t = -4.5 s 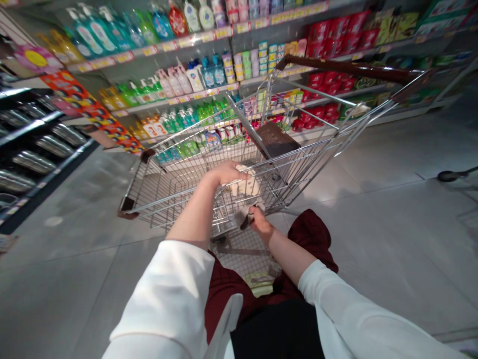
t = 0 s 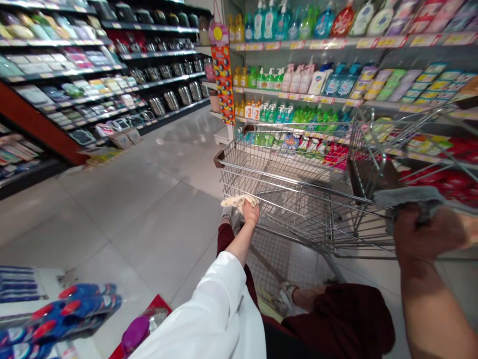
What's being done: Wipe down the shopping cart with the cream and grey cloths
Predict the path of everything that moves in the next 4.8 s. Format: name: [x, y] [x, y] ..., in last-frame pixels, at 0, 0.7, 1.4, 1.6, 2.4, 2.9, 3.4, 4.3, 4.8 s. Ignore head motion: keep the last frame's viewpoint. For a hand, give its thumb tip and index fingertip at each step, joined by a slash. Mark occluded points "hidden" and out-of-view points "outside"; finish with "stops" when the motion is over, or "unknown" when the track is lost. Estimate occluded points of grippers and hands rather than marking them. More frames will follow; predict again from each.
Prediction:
metal shopping cart with brown handle: [329, 189] [329, 189] [329, 189] [329, 189] [327, 178] [321, 172] [312, 168] [296, 163] [304, 159]
cream spotted cloth: [239, 202] [266, 193] [305, 179] [308, 177] [290, 165] [289, 161] [378, 197] [304, 191] [274, 184]
grey fluffy cloth: hidden [404, 200] [393, 190] [449, 183] [393, 186] [344, 178] outside outside [436, 121]

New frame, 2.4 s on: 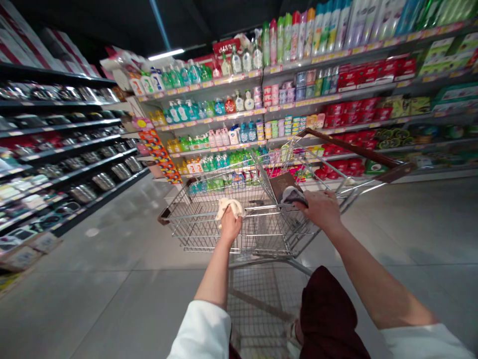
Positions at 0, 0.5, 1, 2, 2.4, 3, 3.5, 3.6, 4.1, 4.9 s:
metal shopping cart with brown handle: [258, 207] [248, 207] [236, 209] [226, 209] [229, 205] [214, 212] [218, 212] [217, 212] [214, 223] [238, 226]
cream spotted cloth: [229, 208] [222, 209] [284, 211] [241, 228] [216, 234] [112, 250] [131, 231] [125, 230] [104, 229] [113, 234]
grey fluffy cloth: [293, 196] [263, 205] [340, 216] [303, 157] [283, 158] [261, 178] [294, 169] [291, 170] [298, 180] [340, 198]
left hand: [238, 216]/[241, 211] [234, 211]/[235, 209] [279, 198]/[284, 199] [234, 216]/[239, 216] [213, 219]/[214, 219] [105, 242]/[113, 233] [142, 238]/[139, 247] [133, 237]/[130, 249] [113, 233]/[112, 242] [124, 239]/[123, 244]
right hand: [295, 201]/[307, 199] [274, 208]/[271, 206] [350, 213]/[341, 203] [299, 148]/[302, 158] [283, 154]/[294, 165] [262, 167]/[272, 177] [291, 158]/[294, 163] [290, 159]/[294, 165] [299, 172]/[305, 179] [350, 189]/[352, 198]

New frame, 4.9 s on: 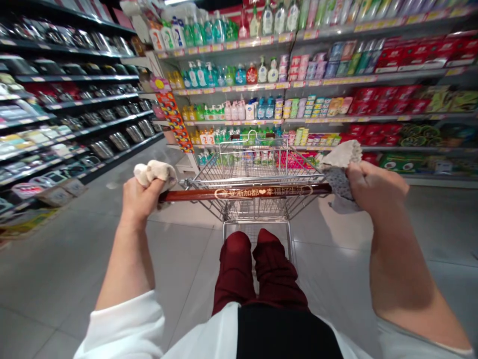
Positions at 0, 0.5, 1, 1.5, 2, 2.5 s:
metal shopping cart with brown handle: [252, 182] [252, 173] stops
cream spotted cloth: [155, 174] [159, 181] [219, 184] [179, 189] [208, 193] [233, 197]
grey fluffy cloth: [341, 174] [356, 176] [268, 205] [313, 216] [295, 207] [281, 199]
left hand: [164, 178]/[161, 184] [171, 188]/[160, 196] [244, 203]/[238, 198] [206, 206]/[202, 198] unknown
right hand: [352, 166]/[352, 176] [365, 174]/[364, 187] [275, 208]/[273, 199] [332, 212]/[297, 191] unknown

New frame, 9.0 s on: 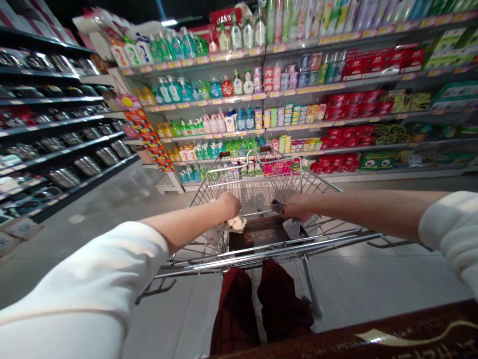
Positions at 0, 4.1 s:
cream spotted cloth: [236, 222] [259, 228]
left hand: [232, 212]/[237, 211] [254, 244]/[261, 239]
right hand: [301, 218]/[295, 220] [283, 240]/[271, 235]

